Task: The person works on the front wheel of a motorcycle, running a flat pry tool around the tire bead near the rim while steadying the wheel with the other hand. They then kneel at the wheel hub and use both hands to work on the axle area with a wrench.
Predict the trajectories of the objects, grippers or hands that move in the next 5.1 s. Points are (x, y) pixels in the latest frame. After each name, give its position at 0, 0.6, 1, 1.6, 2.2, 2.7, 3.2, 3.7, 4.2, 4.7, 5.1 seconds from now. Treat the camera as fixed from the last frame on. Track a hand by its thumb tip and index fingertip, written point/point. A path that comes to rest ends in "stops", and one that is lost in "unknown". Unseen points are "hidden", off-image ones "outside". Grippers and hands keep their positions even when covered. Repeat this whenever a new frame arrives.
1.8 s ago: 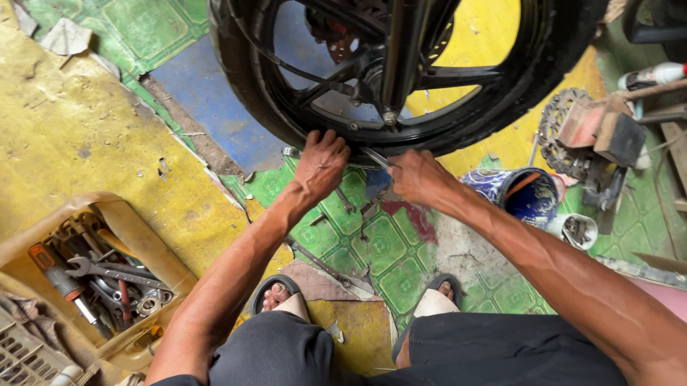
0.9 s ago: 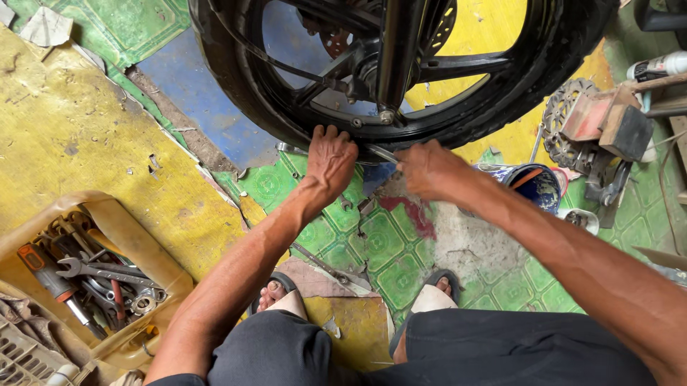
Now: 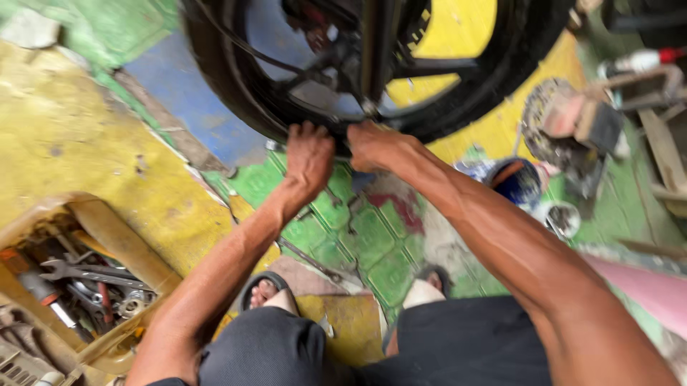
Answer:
flat metal tire lever: (363, 149) (357, 147) (359, 148) (378, 206) (352, 226) stops
left hand: (325, 154)/(326, 149) (326, 157)/(327, 148) (332, 161)/(327, 151) (335, 164)/(331, 150) (332, 164)/(332, 150) (335, 167)/(332, 159) (334, 165)/(331, 157) (317, 160)/(321, 148) (313, 162)/(322, 152) (330, 163)/(324, 145) (330, 158)/(334, 142)
right hand: (360, 155)/(360, 148) (374, 147)/(357, 146) (378, 154)/(370, 146) (400, 202)/(402, 203) (343, 168)/(341, 146) (358, 132)/(341, 126) (343, 147)/(340, 146) (342, 142)/(335, 144) (339, 143)/(335, 146) (360, 155)/(342, 130) (396, 154)/(392, 143)

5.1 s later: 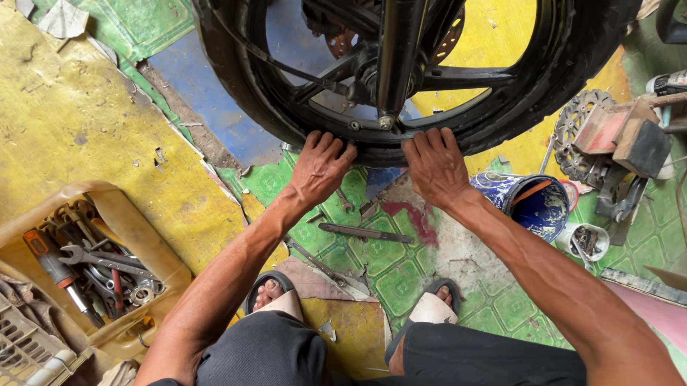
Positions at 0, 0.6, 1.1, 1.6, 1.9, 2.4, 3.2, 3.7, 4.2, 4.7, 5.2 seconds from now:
black motorcycle front wheel with tire: (404, 45) (403, 54) (402, 56) (410, 54) (410, 48) (404, 43) (398, 37) (406, 30) (412, 43) (412, 46) (423, 39)
left hand: (348, 161)/(354, 145) (353, 158)/(357, 145) (359, 164)/(363, 138) (379, 161)/(384, 153) (377, 164)/(382, 154) (339, 143)/(344, 133) (329, 127)/(330, 126) (350, 126)/(348, 122) (356, 123)/(354, 119) (366, 130)/(368, 122) (362, 134)/(364, 124)
right hand: (417, 162)/(414, 150) (407, 173)/(405, 158) (397, 159)/(401, 159) (401, 163)/(400, 161) (400, 166)/(401, 153) (396, 162)/(397, 149) (356, 166)/(359, 146) (353, 140)/(369, 130) (363, 135)/(378, 133) (377, 140)/(390, 125) (363, 142)/(382, 131)

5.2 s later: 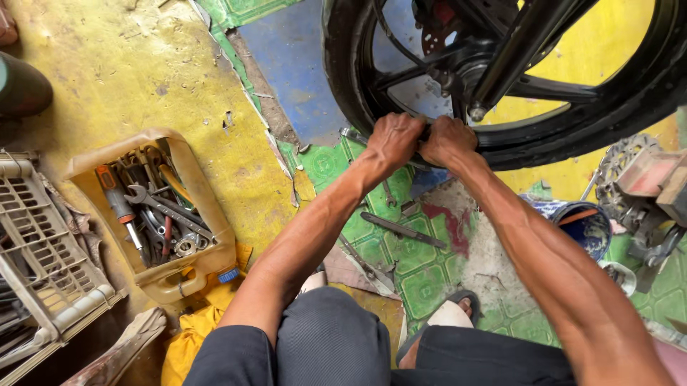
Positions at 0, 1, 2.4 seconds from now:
right hand: (415, 144)/(434, 137) (420, 148)/(434, 147) (411, 143)/(424, 146)

